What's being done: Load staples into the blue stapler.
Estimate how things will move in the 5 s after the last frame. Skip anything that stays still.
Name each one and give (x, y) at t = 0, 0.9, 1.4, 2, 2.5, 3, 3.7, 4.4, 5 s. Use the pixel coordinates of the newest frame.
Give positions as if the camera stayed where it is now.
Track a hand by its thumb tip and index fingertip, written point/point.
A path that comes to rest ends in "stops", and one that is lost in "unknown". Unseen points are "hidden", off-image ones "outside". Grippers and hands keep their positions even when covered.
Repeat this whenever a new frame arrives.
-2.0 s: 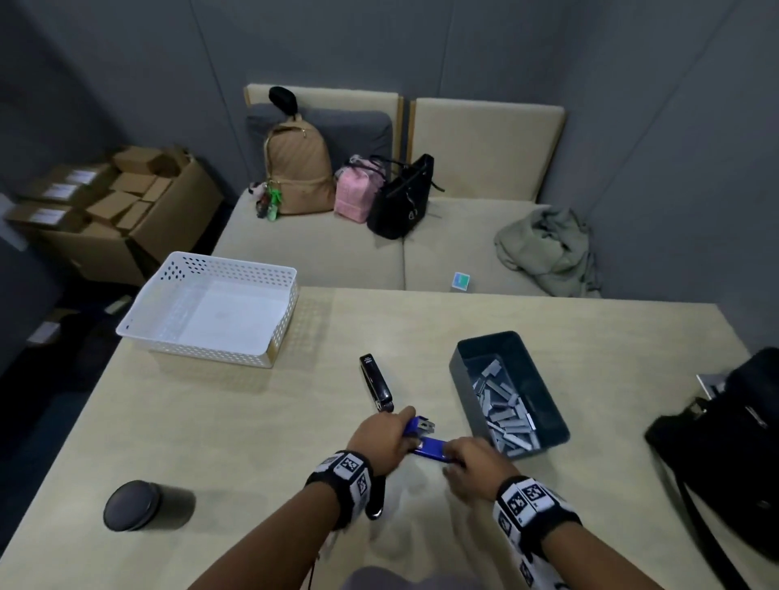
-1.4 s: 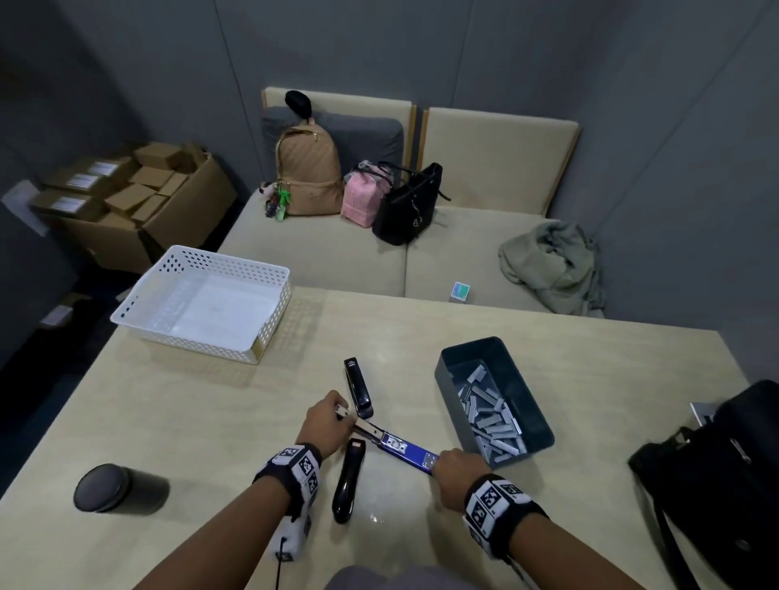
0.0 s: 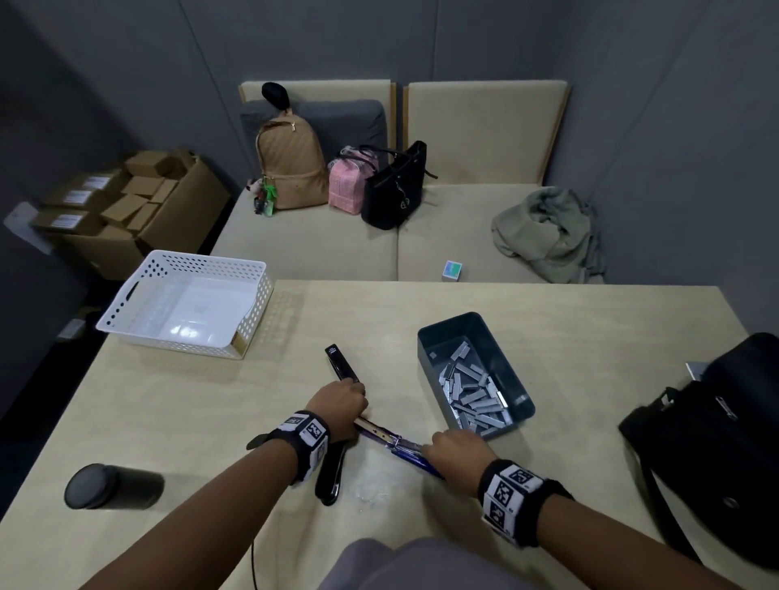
blue stapler: (397, 443) (418, 451) (416, 450) (412, 448) (403, 434) (413, 375) (465, 381) (465, 387) (434, 396)
left hand: (354, 425)/(354, 413) (413, 439)/(417, 430) (412, 447)/(410, 435) (390, 438)/(398, 425) (402, 446)/(386, 420) (420, 394)/(403, 370) (456, 381)/(499, 358) (449, 387)/(481, 361) (436, 385)/(396, 403)
right hand: (449, 454)/(436, 450) (490, 381)/(476, 377) (479, 384)/(473, 383) (487, 392)/(481, 386) (424, 436)/(420, 420) (446, 372)/(443, 368) (506, 372)/(508, 368) (498, 385)/(505, 354) (450, 403)/(451, 374)

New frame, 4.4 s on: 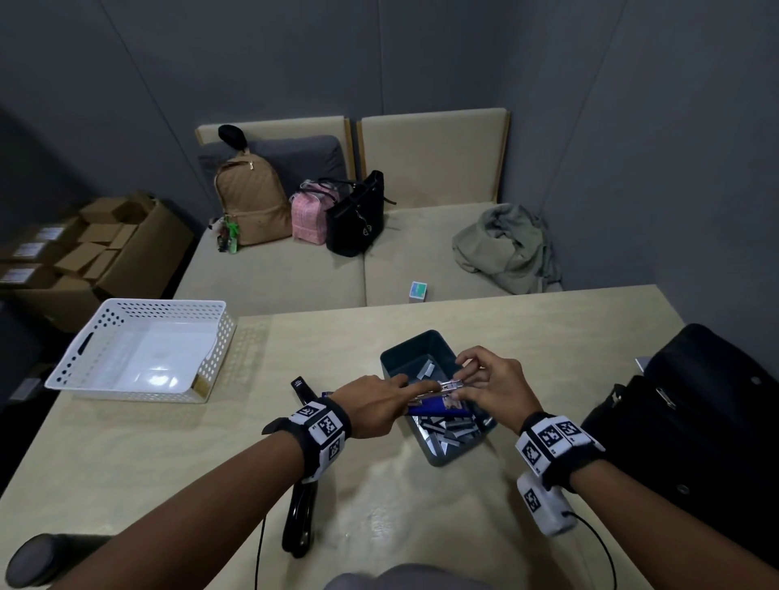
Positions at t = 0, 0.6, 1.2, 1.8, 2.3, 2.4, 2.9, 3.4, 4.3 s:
blue stapler: (424, 405) (395, 418) (391, 430) (363, 388) (367, 379) (369, 377) (373, 383) stops
left hand: (409, 407)/(438, 378) (395, 407)/(359, 429) (379, 428)/(372, 441) (350, 391)/(348, 406) (355, 382)/(358, 394) (357, 379)/(359, 393) (356, 386)/(356, 402) stops
right hand: (455, 400)/(457, 368) (410, 422)/(408, 394) (414, 441)/(414, 414) (426, 376)/(425, 376) (426, 368)/(428, 370) (428, 368)/(429, 371) (413, 379)/(410, 377) (413, 384)/(412, 374) (424, 388)/(422, 378)

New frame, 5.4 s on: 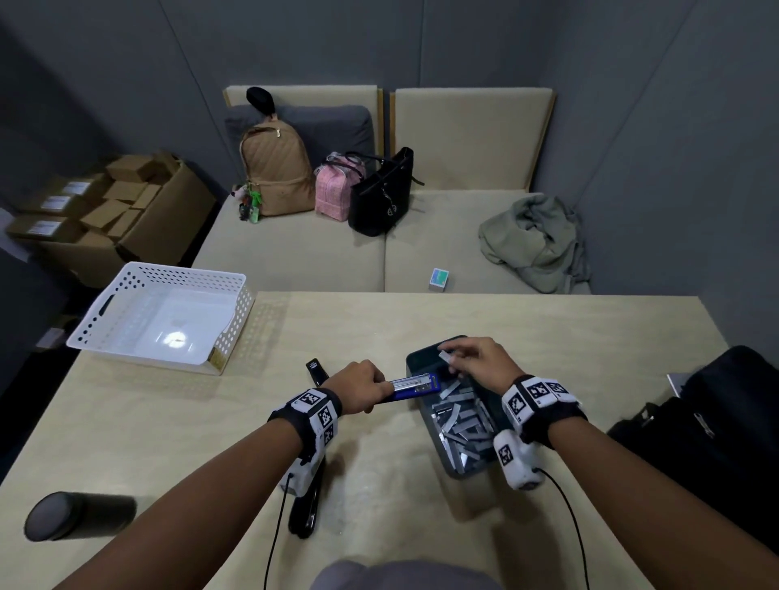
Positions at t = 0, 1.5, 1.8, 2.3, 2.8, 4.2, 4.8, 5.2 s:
blue stapler: (405, 388) (406, 399) (406, 399) (406, 399) (405, 397) (395, 412) (412, 387) (423, 399)
left hand: (388, 385)/(379, 403) (404, 389)/(388, 410) (400, 390)/(387, 410) (400, 390)/(388, 411) (397, 386)/(387, 407) (380, 410)/(397, 398) (408, 375)/(406, 368) (406, 411)/(404, 391)
right hand: (448, 360)/(437, 351) (411, 393)/(407, 383) (412, 391)/(408, 377) (415, 390)/(410, 377) (415, 391)/(411, 373) (444, 403)/(444, 383) (426, 392)/(435, 370) (424, 403)/(428, 375)

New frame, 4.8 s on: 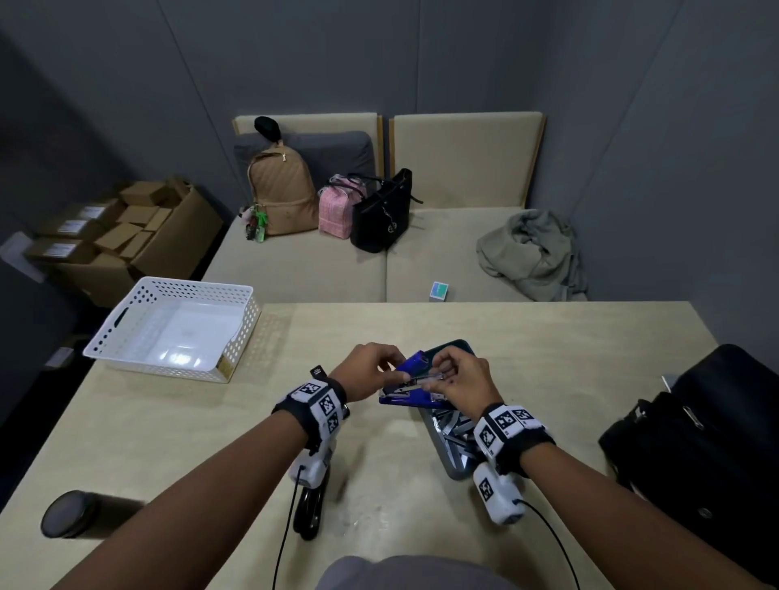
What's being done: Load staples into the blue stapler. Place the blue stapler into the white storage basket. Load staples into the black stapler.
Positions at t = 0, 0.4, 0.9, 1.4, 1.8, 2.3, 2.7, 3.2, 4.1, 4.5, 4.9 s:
blue stapler: (410, 384) (421, 397) (318, 395) (186, 315) (218, 304) (235, 313) (234, 316) stops
black stapler: (319, 373) (319, 373) (319, 373) (319, 373) (319, 373) (319, 373) (319, 373) (346, 409) (376, 399) (356, 412) (359, 431)
left hand: (407, 375)/(405, 368) (406, 410)/(404, 392) (314, 417)/(308, 401) (183, 317)/(183, 325) (215, 320)/(214, 320) (240, 328)/(234, 336) (234, 310)/(238, 300) (336, 399)/(343, 395) (365, 388)/(366, 375) (306, 403)/(303, 392) (350, 430)/(355, 416)
right hand: (424, 391)/(433, 370) (423, 402)/(426, 374) (347, 412)/(325, 380) (167, 318)/(182, 310) (222, 306)/(230, 290) (240, 300)/(236, 300) (320, 343)/(309, 341) (385, 396)/(374, 387) (402, 406)/(398, 389) (405, 434)/(388, 408) (397, 443)/(379, 422)

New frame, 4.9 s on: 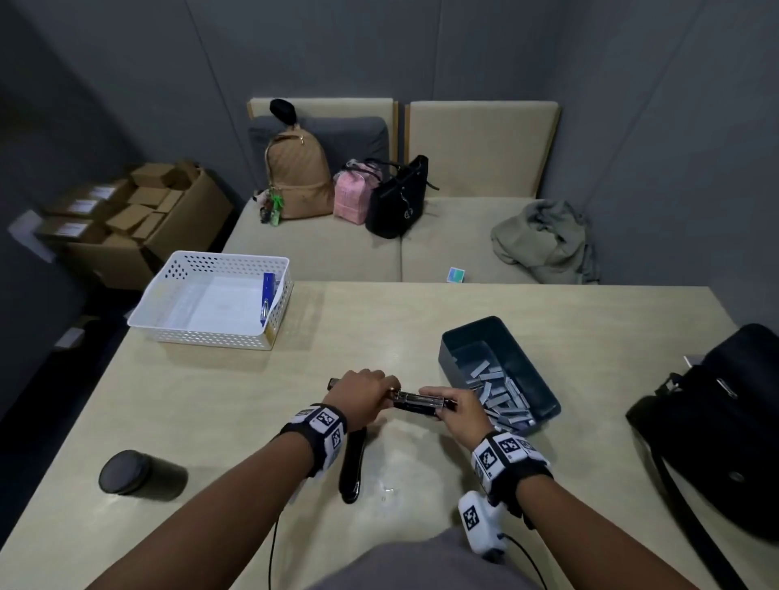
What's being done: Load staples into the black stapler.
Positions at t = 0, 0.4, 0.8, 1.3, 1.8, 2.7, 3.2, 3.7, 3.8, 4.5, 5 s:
black stapler: (402, 399) (411, 405) (399, 400) (399, 395) (402, 407) (392, 436) (392, 436) (392, 437) (392, 437) (389, 430) (417, 432)
left hand: (392, 399)/(394, 386) (398, 402)/(400, 394) (387, 398)/(393, 387) (387, 384)/(391, 381) (393, 404)/(395, 396) (383, 435)/(384, 428) (381, 437)/(381, 429) (381, 436)/(383, 427) (381, 437)/(382, 428) (351, 410)/(350, 403) (401, 431)/(402, 421)
right hand: (438, 412)/(420, 392) (459, 420)/(436, 389) (482, 357)/(464, 354) (476, 360)/(469, 355) (482, 359)/(476, 359) (416, 426)/(412, 420) (411, 434)/(410, 428) (417, 435)/(414, 433) (417, 438)/(414, 434) (431, 439)/(423, 421) (438, 439)/(427, 417)

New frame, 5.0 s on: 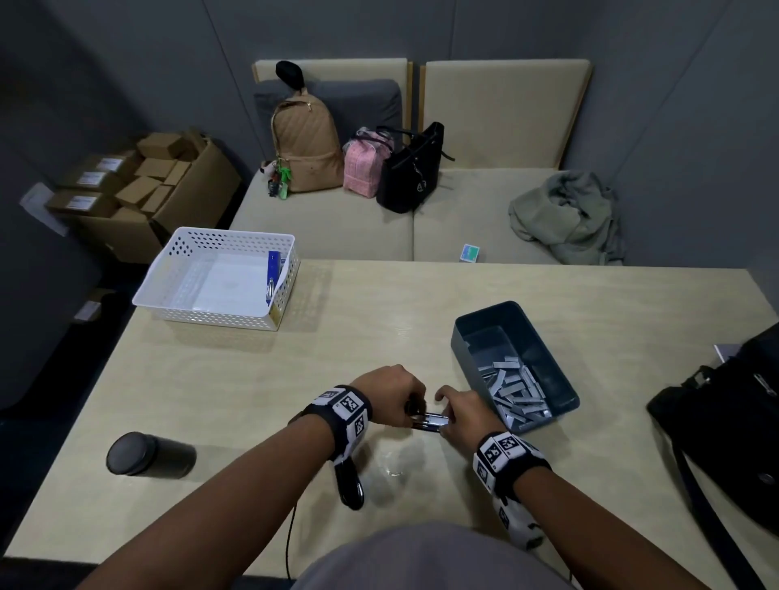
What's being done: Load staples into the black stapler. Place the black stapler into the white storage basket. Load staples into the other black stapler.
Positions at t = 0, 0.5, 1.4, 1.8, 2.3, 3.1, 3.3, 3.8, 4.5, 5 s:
black stapler: (425, 418) (423, 409) (255, 260) (262, 265) (259, 276) stops
black stapler: (348, 480) (348, 480) (348, 480) (348, 480) (348, 480) (415, 423) (425, 442) (399, 437) (430, 443) (418, 448)
left hand: (408, 419)/(410, 409) (402, 411)/(406, 390) (258, 269)/(247, 278) (259, 275)/(254, 287) (303, 320)/(319, 315) (426, 429)/(433, 401) (425, 418)/(434, 400) (360, 428)/(357, 424) (433, 439)/(420, 444) (421, 447)/(417, 424)
right hand: (447, 427)/(435, 404) (443, 429)/(423, 393) (311, 316)/(307, 296) (329, 322)/(326, 306) (357, 364)/(347, 348) (439, 414)/(431, 370) (436, 438)/(433, 404) (461, 431)/(449, 425) (442, 453)/(444, 439) (440, 453)/(446, 442)

